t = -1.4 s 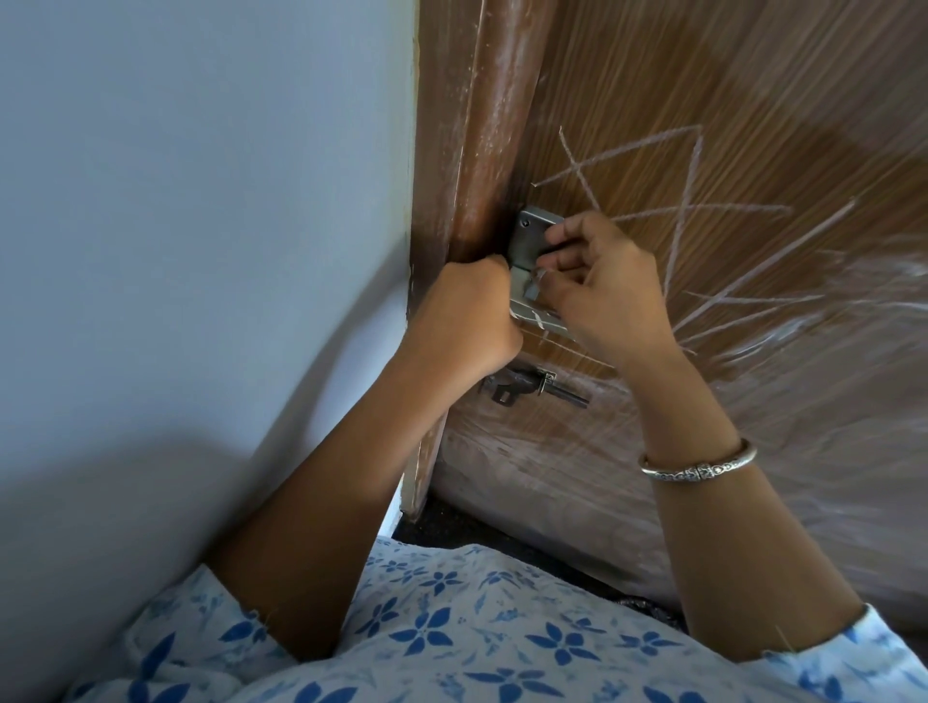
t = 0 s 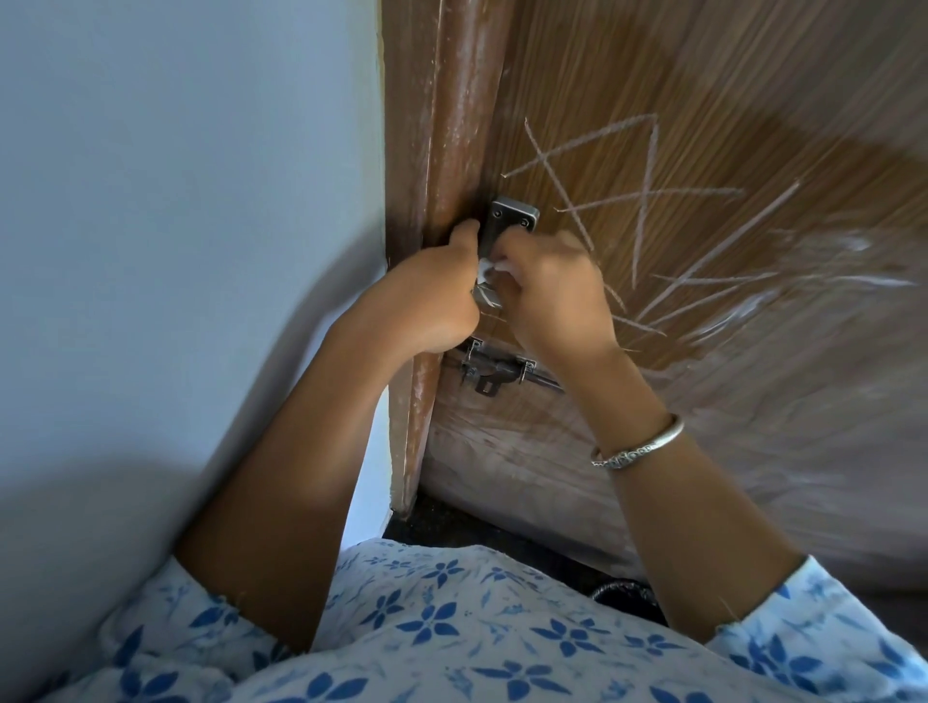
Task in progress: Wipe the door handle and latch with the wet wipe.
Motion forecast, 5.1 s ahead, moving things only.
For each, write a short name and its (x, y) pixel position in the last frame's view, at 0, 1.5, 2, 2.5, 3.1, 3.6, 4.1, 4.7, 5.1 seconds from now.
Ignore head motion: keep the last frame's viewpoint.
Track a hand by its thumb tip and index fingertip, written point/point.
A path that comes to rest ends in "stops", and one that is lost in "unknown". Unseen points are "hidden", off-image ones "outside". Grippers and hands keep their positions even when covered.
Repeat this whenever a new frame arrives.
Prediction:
white wet wipe: (493, 270) hidden (585, 319) (598, 338) (535, 352) (491, 333) (469, 320) (477, 318) (477, 322)
left hand: (455, 293)/(479, 208) (452, 295)/(490, 233) (458, 291)/(492, 254) (461, 297)/(499, 255) (442, 304)/(497, 257) (441, 295)/(494, 259) (444, 296)/(495, 254) (441, 294)/(492, 262) (439, 294)/(489, 266)
right hand: (507, 275)/(504, 259) (574, 306)/(542, 300) (607, 320)/(587, 308) (593, 324)/(600, 313) (537, 344)/(539, 330) (491, 326)/(492, 314) (462, 315)/(472, 312) (470, 310)/(479, 299) (475, 312)/(481, 308)

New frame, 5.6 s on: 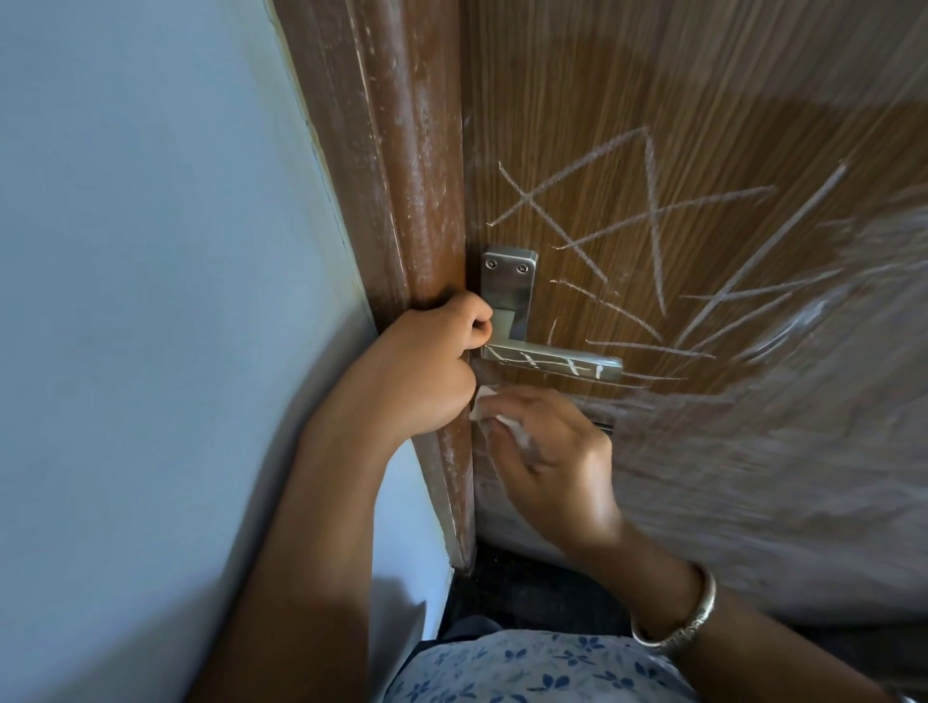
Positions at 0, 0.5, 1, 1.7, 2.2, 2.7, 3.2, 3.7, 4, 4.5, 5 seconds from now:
white wet wipe: (493, 410) (480, 359) (483, 359) (488, 355) (492, 358) (516, 380) (527, 377) (512, 375) (523, 372) (536, 370) (551, 383)
left hand: (440, 362)/(495, 319) (450, 364)/(494, 310) (448, 366)/(492, 306) (448, 364)/(492, 297) (452, 364)/(493, 296) (453, 367)/(490, 298) stops
right hand: (496, 415)/(480, 404) (489, 354)/(498, 378) (496, 353)/(503, 373) (476, 361)/(485, 375) (487, 361)/(491, 368) (519, 369)/(524, 364) (526, 363)/(539, 347) (514, 361)/(522, 348) (526, 355)/(535, 341) (542, 353)/(548, 342) (562, 363)/(566, 355)

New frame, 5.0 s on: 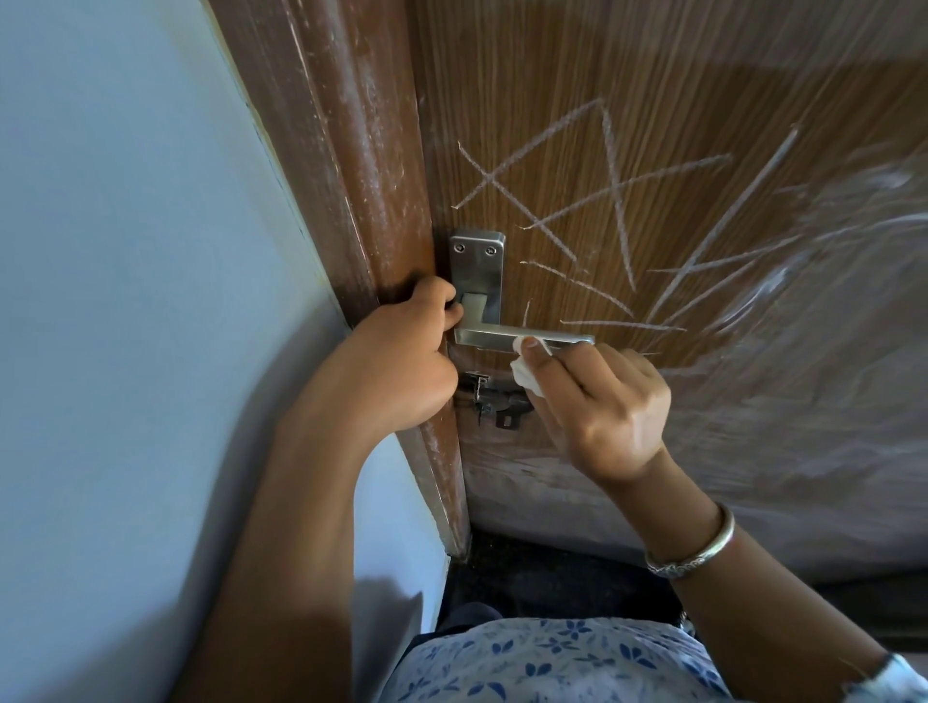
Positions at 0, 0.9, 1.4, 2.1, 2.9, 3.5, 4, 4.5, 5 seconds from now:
white wet wipe: (526, 365) (548, 363) (561, 372) (609, 358) (628, 352) (545, 330) (479, 312) (504, 317) (489, 313)
right hand: (536, 344)/(539, 336) (551, 345)/(553, 334) (568, 356)/(563, 344) (602, 344)/(608, 350) (618, 337)/(619, 327) (485, 335)/(528, 309) (480, 331)/(490, 293) (471, 330)/(517, 293) (469, 338)/(490, 293)

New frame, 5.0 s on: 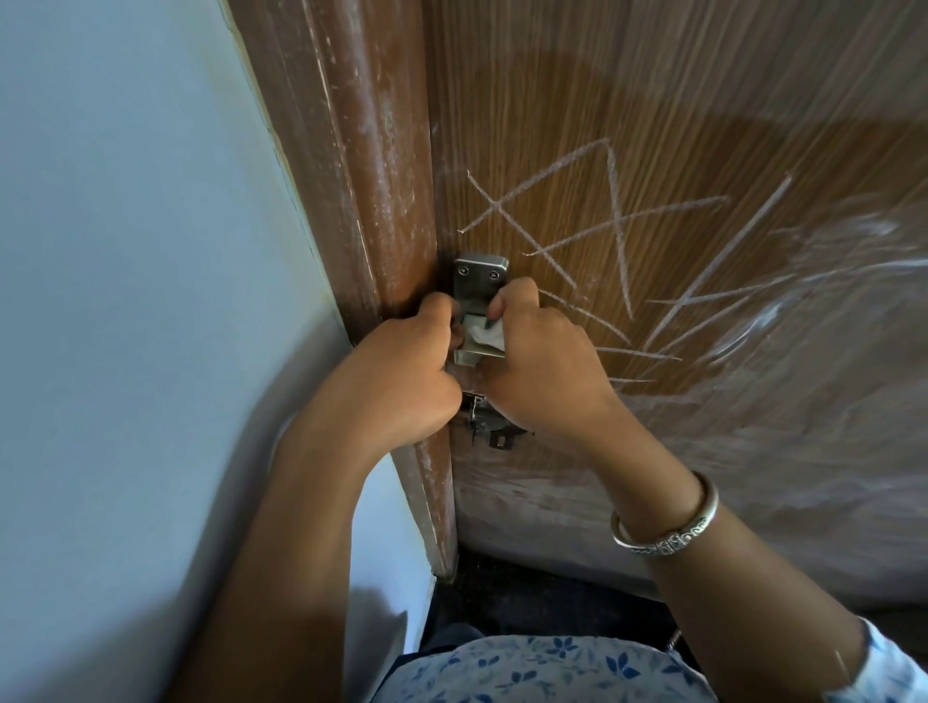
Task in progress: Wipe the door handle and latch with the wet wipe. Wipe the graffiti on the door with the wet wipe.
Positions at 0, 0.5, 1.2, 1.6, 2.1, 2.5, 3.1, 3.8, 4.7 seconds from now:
white wet wipe: (489, 333) (486, 339) (484, 338) (483, 338) (494, 341) (551, 344) (596, 387) (561, 344) (492, 169)
left hand: (438, 379)/(462, 316) (434, 372)/(463, 303) (436, 374)/(462, 298) (437, 368)/(465, 301) (436, 368)/(467, 297) (435, 364)/(465, 298) (435, 360)/(465, 298) (476, 360)/(463, 321) (491, 313)/(459, 250)
right hand: (468, 357)/(490, 314) (463, 351)/(492, 319) (514, 359)/(536, 323) (470, 348)/(487, 317) (465, 349)/(491, 320) (536, 335)/(550, 335) (596, 373)/(580, 364) (567, 353)/(553, 322) (507, 212)/(507, 161)

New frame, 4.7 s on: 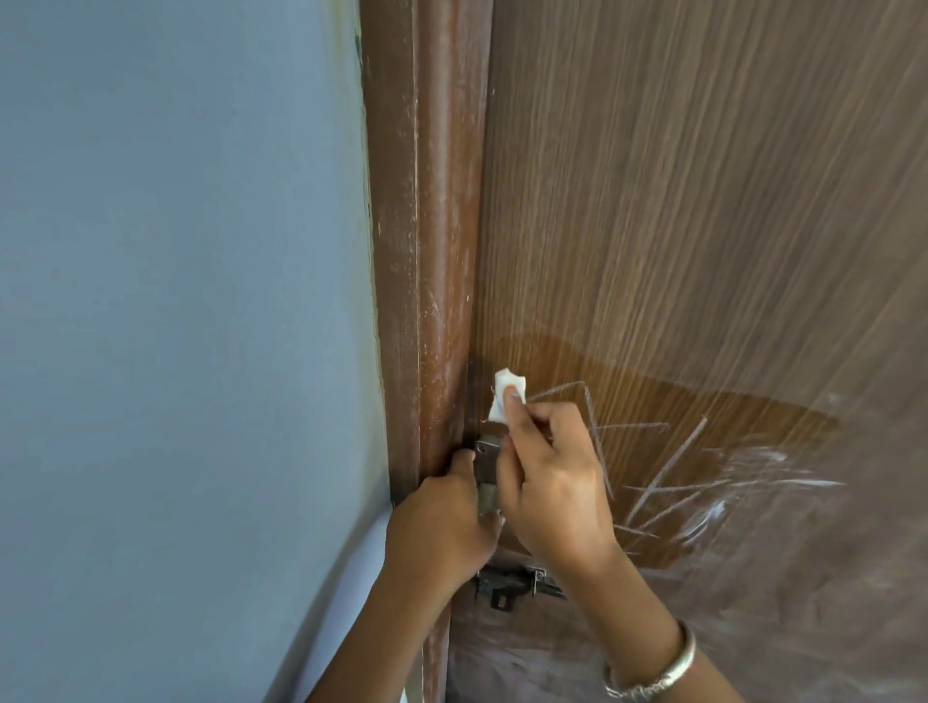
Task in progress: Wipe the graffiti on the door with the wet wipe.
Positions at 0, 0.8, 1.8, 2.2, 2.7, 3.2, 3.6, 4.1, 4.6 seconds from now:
white wet wipe: (508, 394) (523, 359) (540, 376) (754, 413) (659, 371) (701, 413) (766, 453) (737, 467) (698, 428)
left hand: (501, 488)/(479, 435) (527, 502)/(498, 431) (529, 508)/(500, 438) (522, 533)/(497, 462) (507, 537)/(499, 491) (514, 545)/(507, 515) (508, 541)/(508, 518) stops
right hand: (517, 425)/(517, 390) (502, 437)/(528, 367) (531, 448)/(538, 380) (652, 449)/(739, 420) (587, 436)/(648, 374) (608, 470)/(695, 419) (644, 487)/(739, 460) (617, 494)/(709, 470) (586, 478)/(670, 440)

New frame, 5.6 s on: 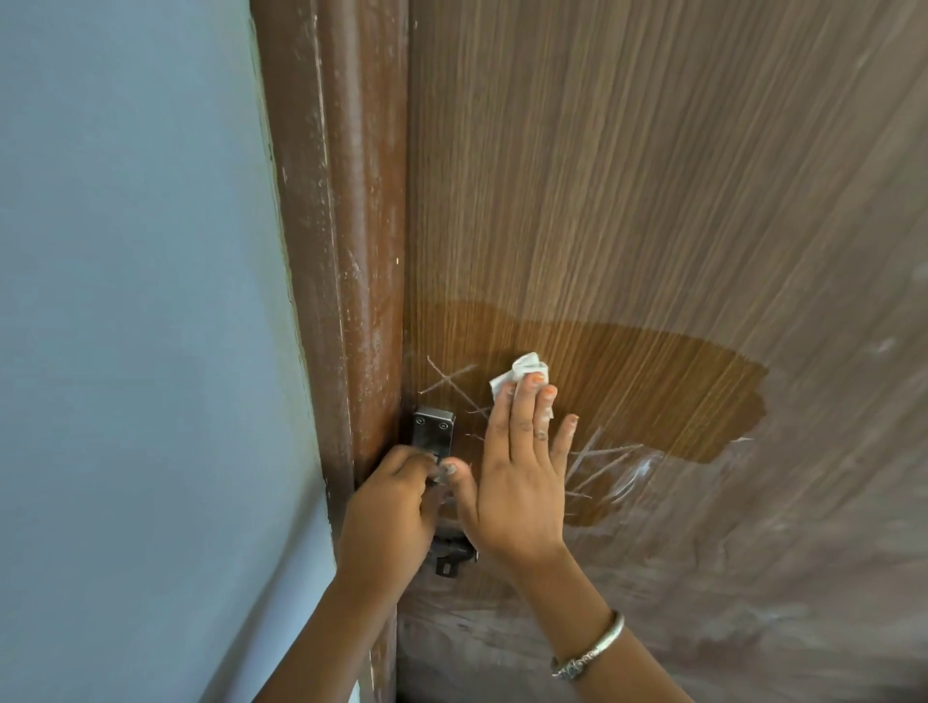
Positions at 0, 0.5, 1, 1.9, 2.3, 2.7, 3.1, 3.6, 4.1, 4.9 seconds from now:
white wet wipe: (523, 375) (417, 390) (461, 393) (571, 409) (734, 430) (616, 438) (606, 437) (560, 427) (468, 421) (498, 439)
right hand: (449, 443)/(510, 385) (377, 505)/(412, 409) (399, 490)/(454, 413) (501, 486)/(561, 418) (623, 463)/(702, 436) (536, 501)/(598, 448) (515, 487)/(578, 442) (469, 486)/(545, 438) (421, 501)/(459, 437) (436, 521)/(486, 446)

